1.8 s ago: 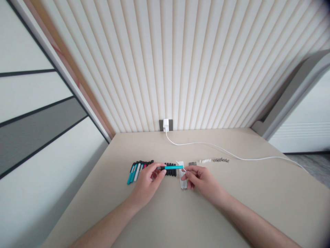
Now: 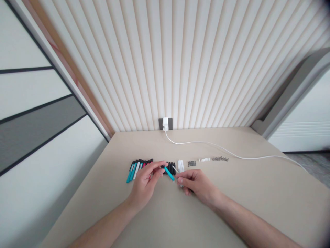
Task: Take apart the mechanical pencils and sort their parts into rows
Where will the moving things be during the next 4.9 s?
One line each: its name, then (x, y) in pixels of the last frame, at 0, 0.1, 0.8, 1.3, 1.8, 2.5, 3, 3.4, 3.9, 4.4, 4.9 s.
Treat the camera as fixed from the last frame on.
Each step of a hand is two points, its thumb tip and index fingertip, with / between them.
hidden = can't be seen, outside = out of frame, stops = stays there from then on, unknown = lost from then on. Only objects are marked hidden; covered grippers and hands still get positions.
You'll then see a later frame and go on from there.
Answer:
teal pen barrel: (169, 173) (169, 174) (145, 161) (127, 154) hidden hidden hidden hidden (127, 172) stops
thin white refill tube: (176, 170) (173, 174) (166, 200) (166, 199) (170, 193) (175, 179) (204, 150) (202, 160) (197, 161) (199, 158) (201, 156)
black pen grip section: hidden hidden hidden hidden hidden hidden (210, 160) (211, 168) (207, 171) (207, 168) (208, 165)
small white plastic piece: hidden (170, 187) (170, 214) (169, 213) (172, 205) (174, 190) (199, 158) (201, 170) (199, 171) (199, 165) (200, 161)
left hand: (163, 170)/(165, 164) (163, 170)/(165, 163) (144, 154)/(144, 147) (129, 154)/(131, 152) (130, 162)/(131, 163) (133, 161)/(133, 163) (137, 156)/(136, 158) (154, 166)/(158, 163) (158, 172)/(162, 165) (156, 174)/(159, 166) (154, 174)/(159, 168)
right hand: (176, 181)/(174, 182) (173, 183)/(172, 188) (171, 229)/(165, 212) (171, 219)/(168, 214) (175, 209)/(172, 208) (178, 193)/(177, 194) (203, 158)/(200, 159) (203, 169)/(201, 172) (202, 170)/(197, 172) (201, 167)/(199, 172) (203, 165)/(202, 168)

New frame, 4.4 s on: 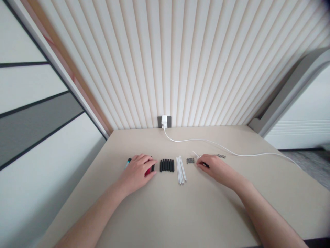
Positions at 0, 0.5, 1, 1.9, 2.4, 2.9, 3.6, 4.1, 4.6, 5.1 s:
thin white refill tube: (197, 156) (199, 153) (200, 152) stops
black pen grip section: (153, 167) (152, 168) (154, 167) (154, 167) (156, 168) (158, 167) (160, 166) stops
left hand: (155, 171)/(158, 163) (153, 171)/(158, 165) (155, 172)/(157, 164) (155, 173)/(157, 163) (156, 172)/(160, 165) (157, 172)/(160, 165) (158, 171)/(162, 168) stops
right hand: (200, 164)/(197, 169) (202, 162)/(200, 165) (202, 161)/(200, 164) (201, 161)/(200, 163) (202, 160)/(200, 162) (201, 161)/(198, 162) (201, 162)/(199, 166) (201, 159)/(198, 161) stops

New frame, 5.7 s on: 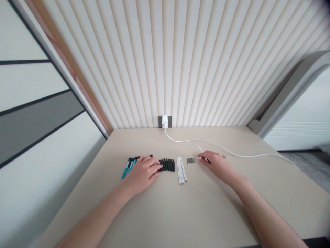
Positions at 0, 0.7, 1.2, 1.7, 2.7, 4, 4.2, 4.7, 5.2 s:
thin white refill tube: (201, 149) (185, 160) (179, 164) (185, 156) (187, 160) (184, 170) stops
black pen grip section: (208, 161) hidden hidden (180, 177) (175, 173) stops
left hand: (159, 173)/(163, 168) (185, 196)/(187, 197) (182, 182)/(178, 190) (181, 186)/(182, 173) (178, 180)/(178, 167) stops
right hand: (201, 159)/(197, 159) (182, 175)/(176, 161) (177, 185)/(172, 164) (184, 171)/(180, 152) (186, 168)/(182, 165) (186, 174)/(181, 170) (186, 175)/(181, 170) (186, 175)/(181, 171) (186, 175)/(184, 173)

